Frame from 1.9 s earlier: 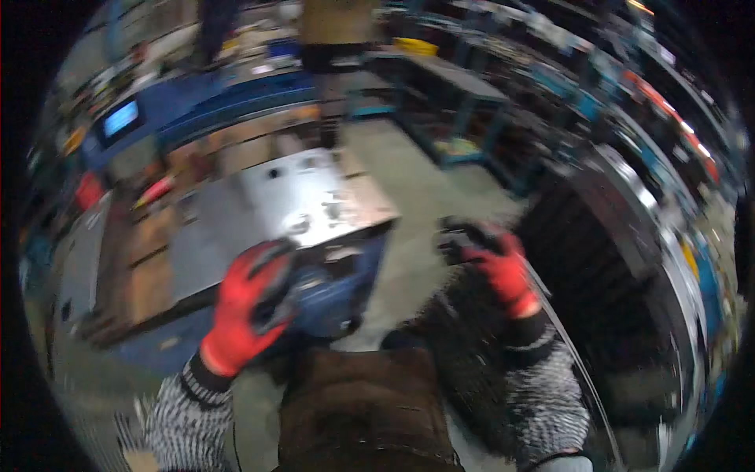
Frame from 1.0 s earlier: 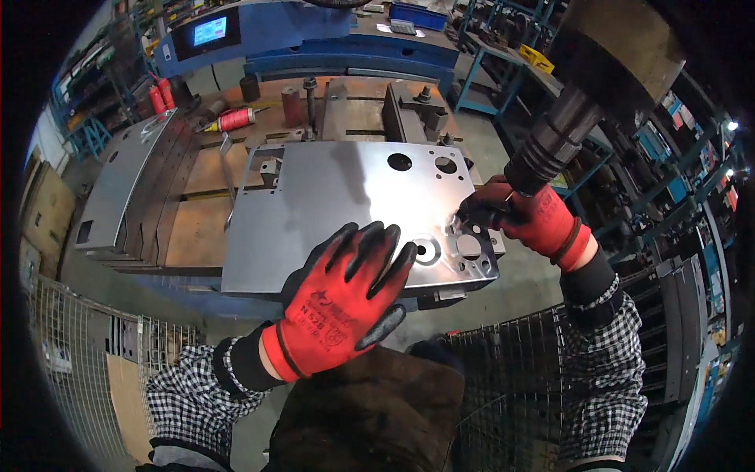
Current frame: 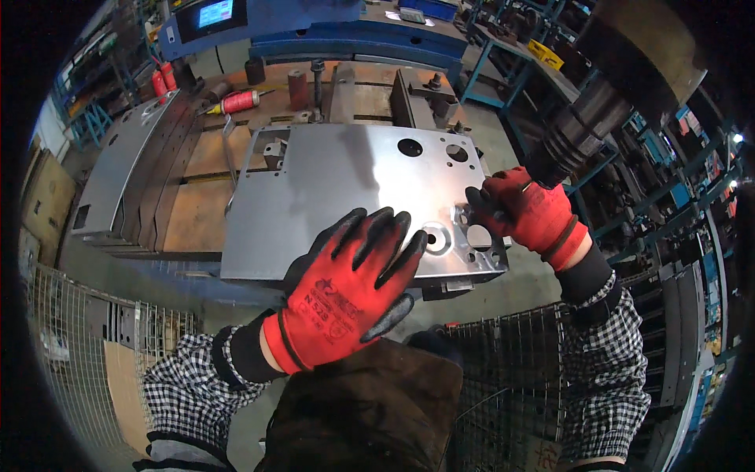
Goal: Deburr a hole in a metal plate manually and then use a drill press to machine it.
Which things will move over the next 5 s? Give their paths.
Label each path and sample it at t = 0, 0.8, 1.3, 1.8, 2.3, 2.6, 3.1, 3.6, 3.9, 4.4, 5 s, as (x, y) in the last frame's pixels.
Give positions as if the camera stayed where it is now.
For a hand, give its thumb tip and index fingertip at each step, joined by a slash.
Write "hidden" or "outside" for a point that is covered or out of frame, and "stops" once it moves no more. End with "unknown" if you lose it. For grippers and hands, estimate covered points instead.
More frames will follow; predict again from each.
left hand: (396, 304)/(414, 240) (395, 293)/(410, 233) (391, 295)/(406, 236) (394, 296)/(417, 233) (397, 290)/(415, 231) (398, 290)/(413, 232) (404, 291)/(416, 232) (403, 293)/(418, 231) stops
right hand: (477, 209)/(486, 197) (485, 233)/(469, 193) (468, 222)/(444, 189) (469, 213)/(456, 191) (475, 215)/(457, 183) (479, 223)/(462, 204) (484, 215)/(472, 194) (496, 211)/(479, 180) (499, 210)/(474, 183) (493, 206)/(478, 183) (480, 207)/(487, 194)

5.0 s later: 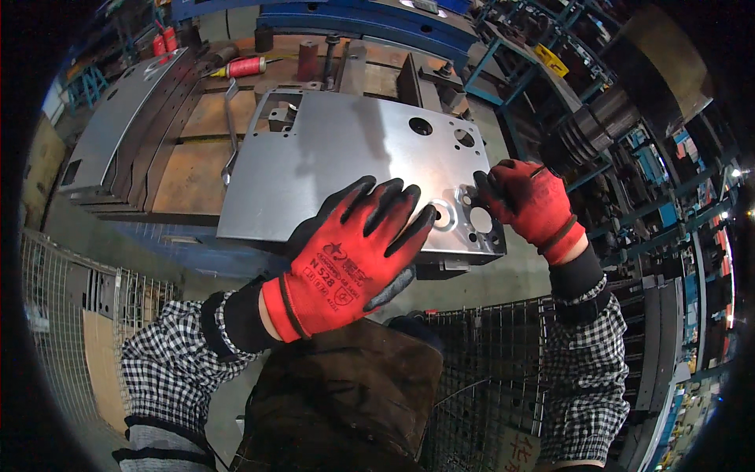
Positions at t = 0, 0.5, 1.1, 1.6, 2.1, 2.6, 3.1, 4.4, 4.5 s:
small metal pin tool: (481, 191) (486, 190) (480, 192) (485, 190) (483, 186) (480, 191) (472, 187) (464, 194) (465, 194)
left hand: (396, 274)/(420, 215) (399, 272)/(424, 210) (399, 272)/(424, 210) (398, 273)/(423, 211) (399, 270)/(424, 210) (399, 273)/(420, 215) (401, 270)/(419, 210) (396, 254)/(412, 196) (396, 254)/(412, 196)
right hand: (480, 196)/(487, 184) (503, 187)/(504, 177) (505, 201)/(486, 172) (499, 193)/(495, 158) (485, 199)/(484, 173) (501, 201)/(487, 174) (482, 197)/(480, 168) stops

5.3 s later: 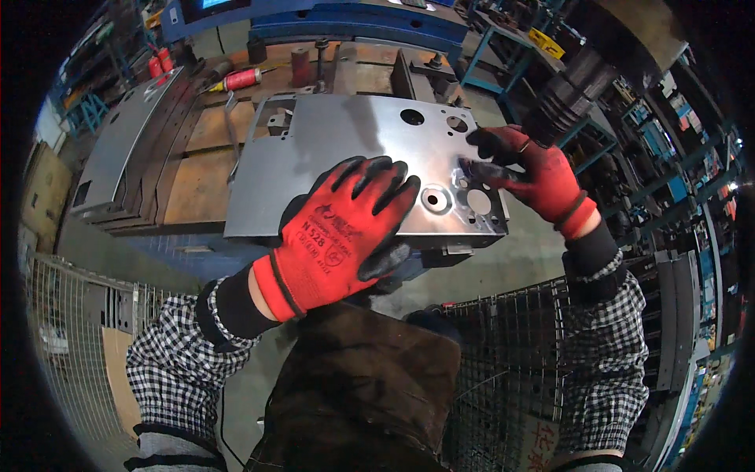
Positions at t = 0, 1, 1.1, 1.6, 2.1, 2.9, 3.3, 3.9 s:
right hand: (488, 179)/(483, 152) (488, 181)/(478, 148) (485, 181)/(478, 151) (478, 175)/(483, 152) (482, 175)/(481, 149) (470, 171)/(483, 156) (476, 171)/(483, 156) (477, 173)/(482, 152)

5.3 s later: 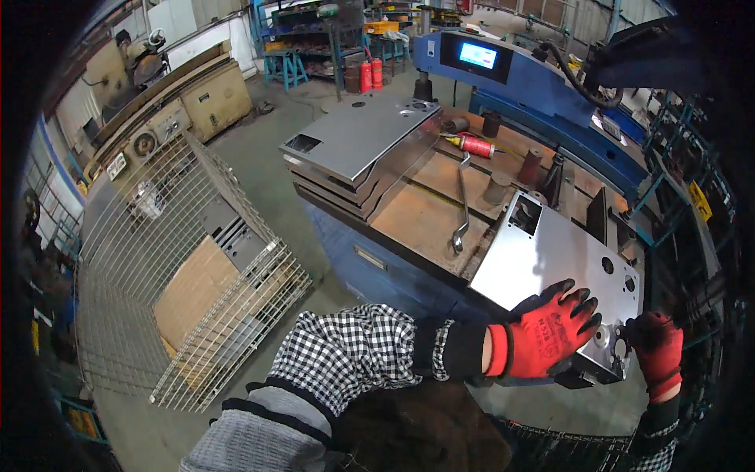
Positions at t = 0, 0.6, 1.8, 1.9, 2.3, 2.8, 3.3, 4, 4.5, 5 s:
small metal pin tool: (619, 330) (620, 317) (617, 321) (617, 321) (626, 324) (611, 354) (609, 355) (613, 354) (613, 353) (623, 358)
right hand: (627, 337)/(634, 331) (626, 323)/(630, 309) (622, 330)/(628, 310) (625, 327)/(632, 310) (632, 336)/(633, 317) (618, 372)/(627, 342) (615, 372)/(624, 345) (616, 359)/(629, 347) (615, 356)/(630, 348) (638, 366)/(651, 328)

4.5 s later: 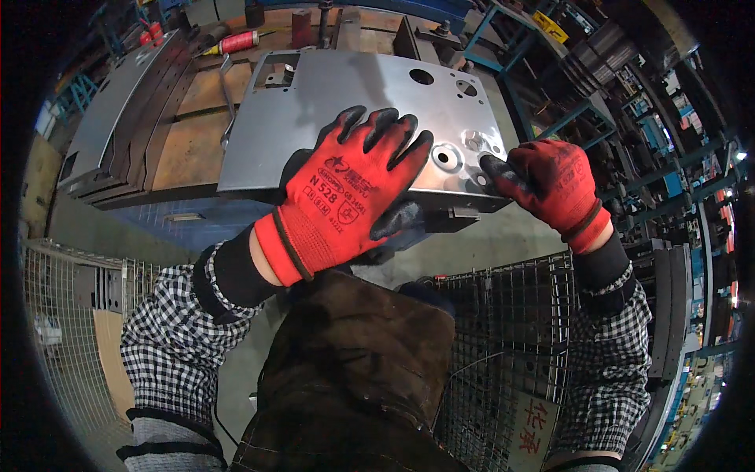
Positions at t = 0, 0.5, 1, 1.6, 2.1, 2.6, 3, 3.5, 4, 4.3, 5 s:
left hand: (404, 211)/(425, 138) (404, 212)/(424, 137) (406, 208)/(425, 135) (403, 209)/(423, 135) (405, 206)/(423, 135) (404, 203)/(419, 135) (406, 202)/(419, 134) (403, 201)/(421, 133) stops
right hand: (490, 179)/(509, 164) (530, 182)/(523, 133) (513, 191)/(501, 163) (513, 196)/(503, 157) (509, 188)/(501, 153) (502, 179)/(500, 156) (499, 179)/(499, 156) (502, 179)/(498, 152) (499, 173)/(495, 150) (505, 170)/(490, 129) (497, 174)/(487, 129)

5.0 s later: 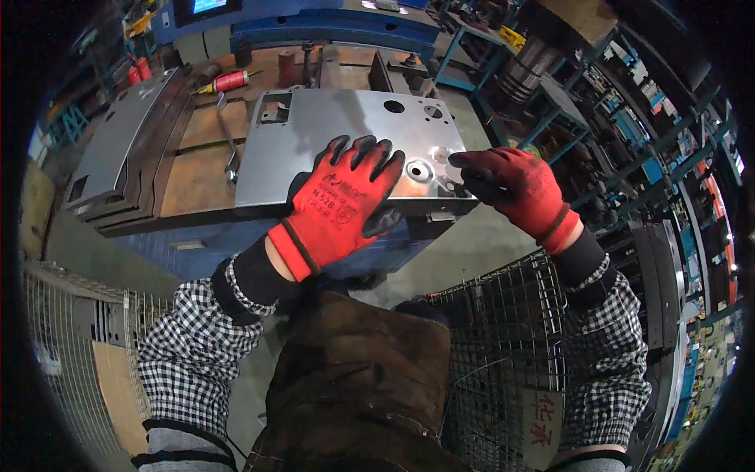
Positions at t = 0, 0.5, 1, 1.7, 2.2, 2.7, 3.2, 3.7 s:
left hand: (385, 218)/(396, 156) (389, 215)/(399, 152) (392, 212)/(401, 153) (393, 211)/(401, 152) (391, 210)/(400, 151) (381, 212)/(394, 150) (373, 208)/(385, 142) (366, 214)/(390, 141)
right hand: (468, 191)/(456, 153) (466, 182)/(461, 141) (468, 182)/(460, 150) (464, 178)/(462, 145) (463, 179)/(458, 138) (463, 178)/(462, 142) (447, 170)/(450, 124) (433, 174)/(433, 126)

